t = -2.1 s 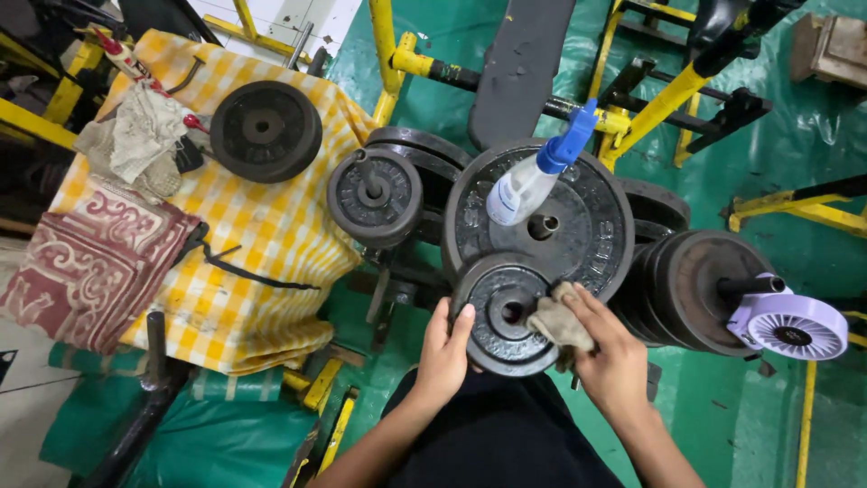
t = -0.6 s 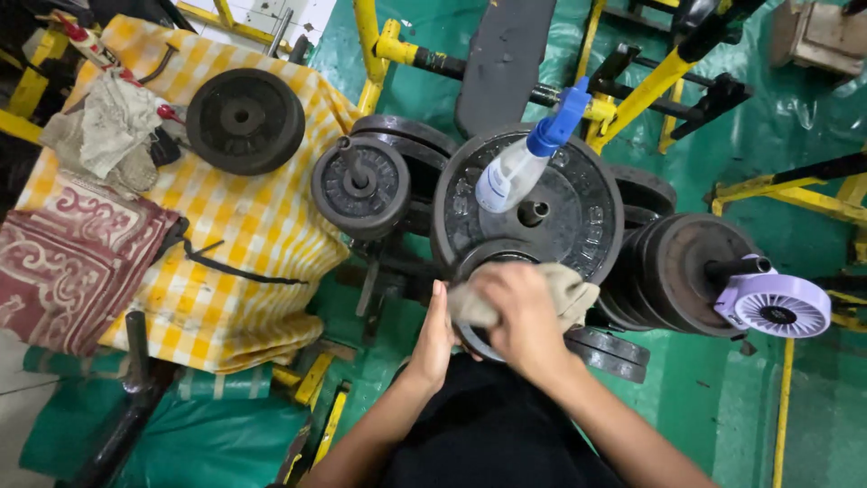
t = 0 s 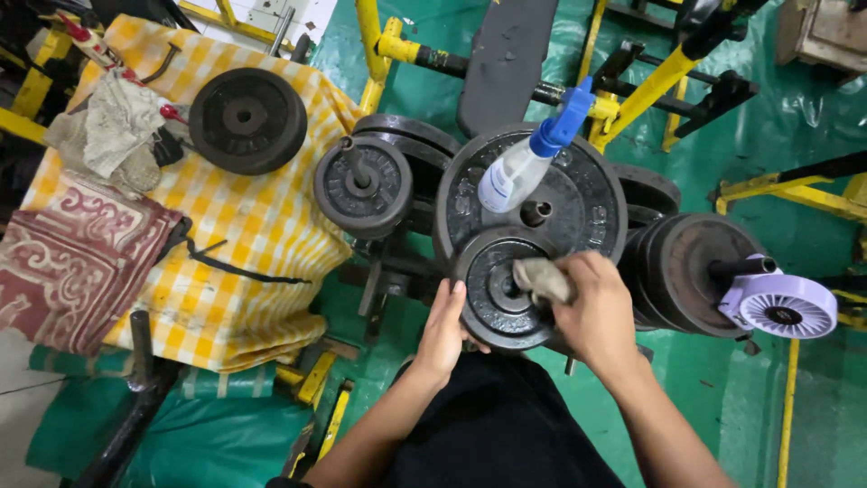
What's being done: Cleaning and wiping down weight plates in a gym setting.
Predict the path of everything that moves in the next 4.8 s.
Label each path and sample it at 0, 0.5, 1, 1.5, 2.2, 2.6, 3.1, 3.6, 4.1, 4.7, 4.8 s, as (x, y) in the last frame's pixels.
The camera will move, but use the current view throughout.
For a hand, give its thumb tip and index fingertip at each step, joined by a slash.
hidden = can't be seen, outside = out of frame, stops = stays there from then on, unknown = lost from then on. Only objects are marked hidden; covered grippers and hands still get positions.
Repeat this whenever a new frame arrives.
small black weight plate: (511, 289) (510, 283) (510, 287) (510, 284) (507, 280) (499, 291) (498, 287) (504, 285) (510, 287) (513, 308) (510, 320)
beige cleaning rag: (545, 281) (530, 317) (534, 262) (521, 357) (499, 311) (530, 305) (515, 352) (531, 260) (519, 338) (566, 343) (570, 341)
left hand: (459, 284)/(477, 287) (437, 279)/(481, 278) (442, 281)/(477, 290) (444, 281)/(482, 283) (429, 278)/(464, 266) (430, 285)/(478, 292) (429, 283)/(477, 291) (445, 280)/(468, 285) (454, 274)/(474, 274) (493, 316)/(457, 264) (507, 338)/(487, 267)
right hand: (559, 297)/(554, 267) (497, 351)/(477, 315) (546, 271)/(531, 237) (548, 381)/(518, 342) (480, 342)/(448, 300) (554, 318)/(524, 278) (529, 380)/(485, 350) (548, 255)/(537, 226) (532, 371)/(515, 323) (565, 351)/(563, 319) (567, 350)/(568, 314)

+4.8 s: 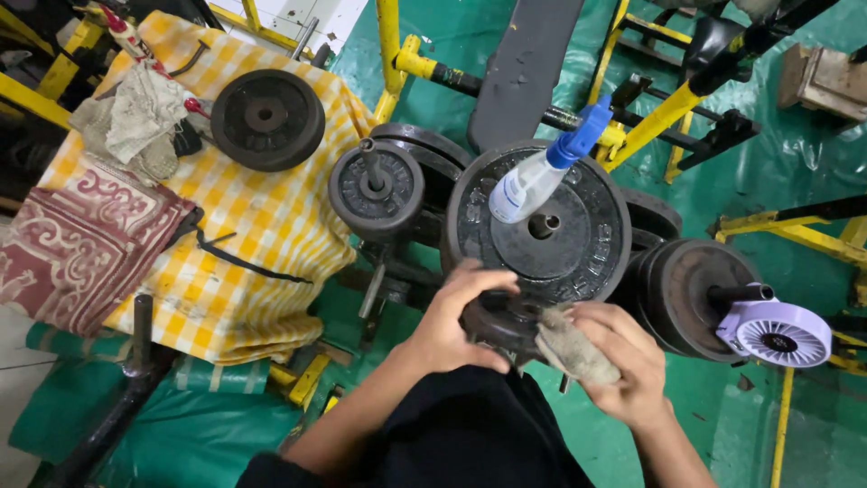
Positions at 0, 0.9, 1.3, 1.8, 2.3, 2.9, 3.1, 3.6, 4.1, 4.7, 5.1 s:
small black weight plate: (516, 321) (503, 314) (500, 312) (502, 303) (504, 308) (502, 314) (509, 305) (508, 315) stops
beige cleaning rag: (574, 347) (593, 289) (597, 300) (530, 317) (508, 305) (516, 283) (532, 316) (543, 285) (502, 337) (528, 312) (540, 302)
left hand: (513, 339)/(498, 267) (473, 283)/(471, 307) (454, 276)/(467, 295) (437, 269)/(468, 279) (460, 274)/(471, 293) (452, 277)/(472, 283) (447, 283)/(466, 282) (452, 281)/(480, 279) (450, 288)/(478, 287) (454, 283)/(479, 281) (461, 280)/(485, 275)
right hand: (570, 356)/(574, 319) (599, 272)/(616, 260) (593, 303)/(617, 267) (462, 353)/(445, 298) (496, 326)/(488, 290) (529, 297)/(523, 266) (469, 327)/(467, 282) (538, 313)/(550, 274) (494, 378)/(484, 343) (488, 320)/(488, 294) (543, 328)/(550, 303)

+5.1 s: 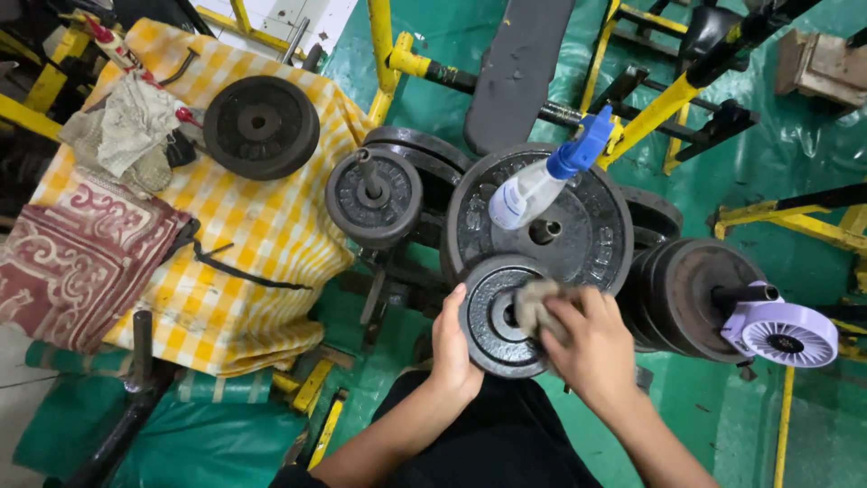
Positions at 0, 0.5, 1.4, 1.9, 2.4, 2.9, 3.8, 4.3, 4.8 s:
beige cleaning rag: (539, 306) (499, 351) (467, 310) (497, 362) (563, 270) (576, 365) (514, 314) (491, 299) (532, 378)
left hand: (459, 289)/(483, 282) (451, 284)/(481, 279) (430, 292)/(459, 281) (446, 279)/(485, 279) (481, 288)/(488, 278) (476, 288)/(484, 279) (456, 292)/(482, 281) (449, 299)/(484, 296) (465, 294)/(495, 289)
right hand: (544, 333)/(549, 307) (512, 377)/(508, 352) (489, 337)/(458, 291) (530, 397)/(491, 360) (575, 290)/(562, 251) (587, 385)/(572, 350) (497, 322)/(484, 289) (498, 317)/(484, 282) (556, 408)/(521, 371)

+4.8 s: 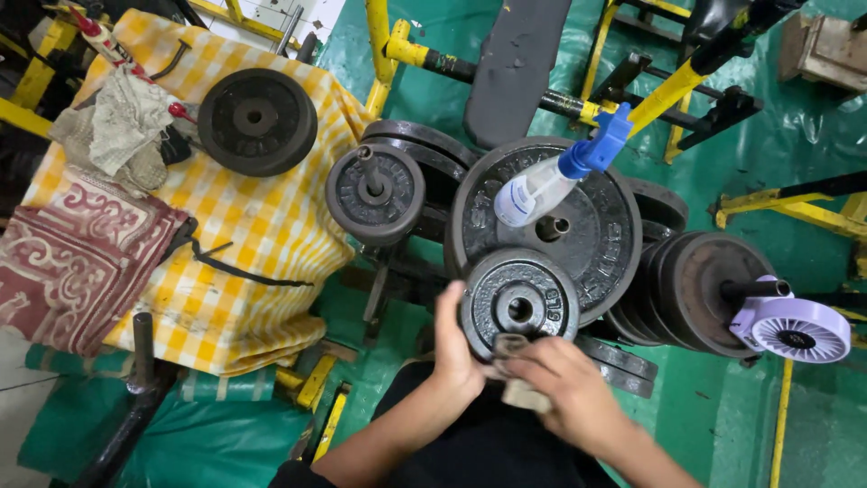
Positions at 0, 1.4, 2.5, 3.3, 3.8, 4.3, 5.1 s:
beige cleaning rag: (519, 373) (531, 366) (527, 284) (472, 300) (555, 396) (486, 291) (493, 364)
left hand: (454, 288)/(484, 283) (461, 277)/(476, 272) (466, 278)/(477, 293) (415, 290)/(462, 275) (481, 293)/(481, 285) (453, 282)/(473, 284) (459, 285)/(478, 299)
right hand: (542, 403)/(507, 366) (550, 397)/(526, 356) (531, 276)/(522, 242) (473, 292)/(447, 258) (561, 410)/(533, 381) (497, 337)/(482, 296) (507, 395)/(484, 356)

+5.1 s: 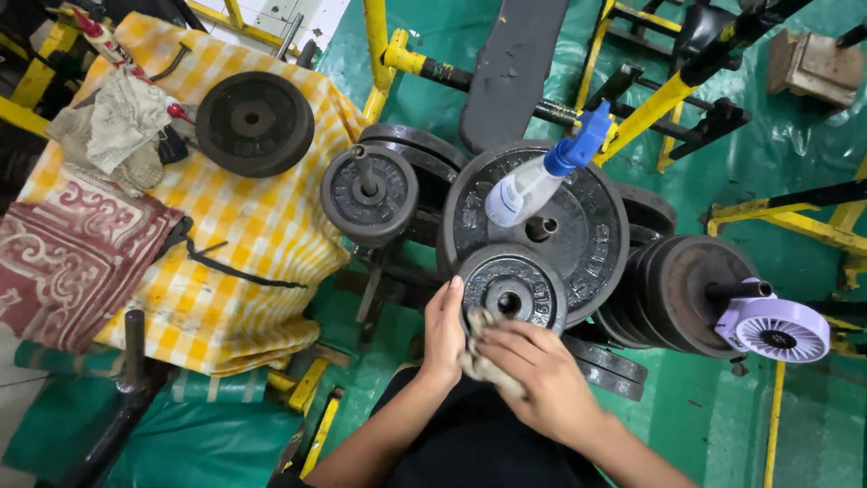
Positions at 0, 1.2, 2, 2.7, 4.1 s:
small black weight plate: (508, 302) (494, 329) (522, 347) (521, 334) (505, 361)
beige cleaning rag: (488, 355) (508, 320) (607, 352) (599, 366) (591, 369)
left hand: (454, 280)/(473, 294) (498, 325)/(491, 316) (499, 342)/(492, 317) (469, 330)/(470, 309) (493, 379)/(491, 354)
right hand: (502, 387)/(479, 347) (511, 321)/(508, 285) (587, 353)/(598, 312) (580, 366)/(611, 324) (578, 393)/(590, 351)

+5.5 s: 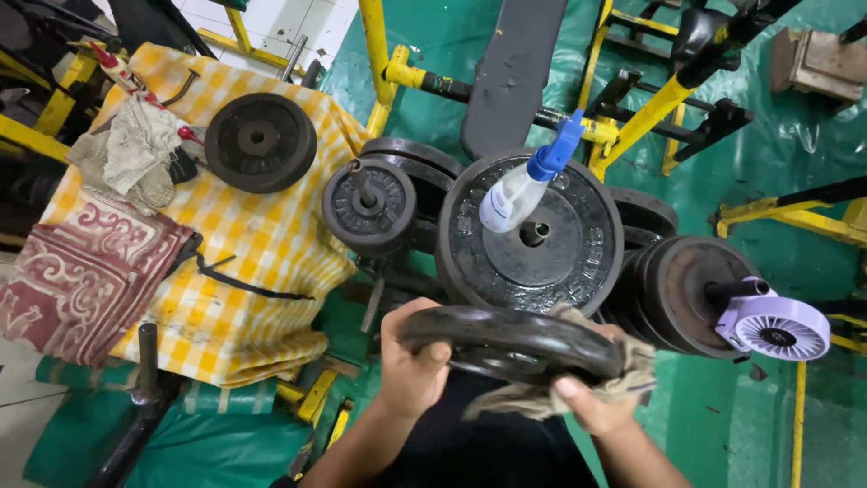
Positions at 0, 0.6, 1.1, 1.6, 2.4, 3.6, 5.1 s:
small black weight plate: (511, 346) (518, 351) (510, 369) (506, 320) (522, 338) (507, 346) (401, 300)
beige cleaning rag: (596, 380) (618, 369) (605, 374) (541, 376) (485, 394) (581, 345) (475, 359)
left hand: (443, 353)/(445, 324) (474, 360)/(468, 326) (504, 387)/(503, 353) (439, 318)/(446, 285) (457, 328)/(469, 304) (450, 354)/(475, 282) (328, 303)/(344, 276)
right hand: (565, 383)/(583, 334) (571, 386)/(625, 340) (580, 395)/(590, 356) (538, 360)/(568, 317) (511, 385)/(523, 344) (577, 343)/(591, 327) (454, 328)/(464, 333)

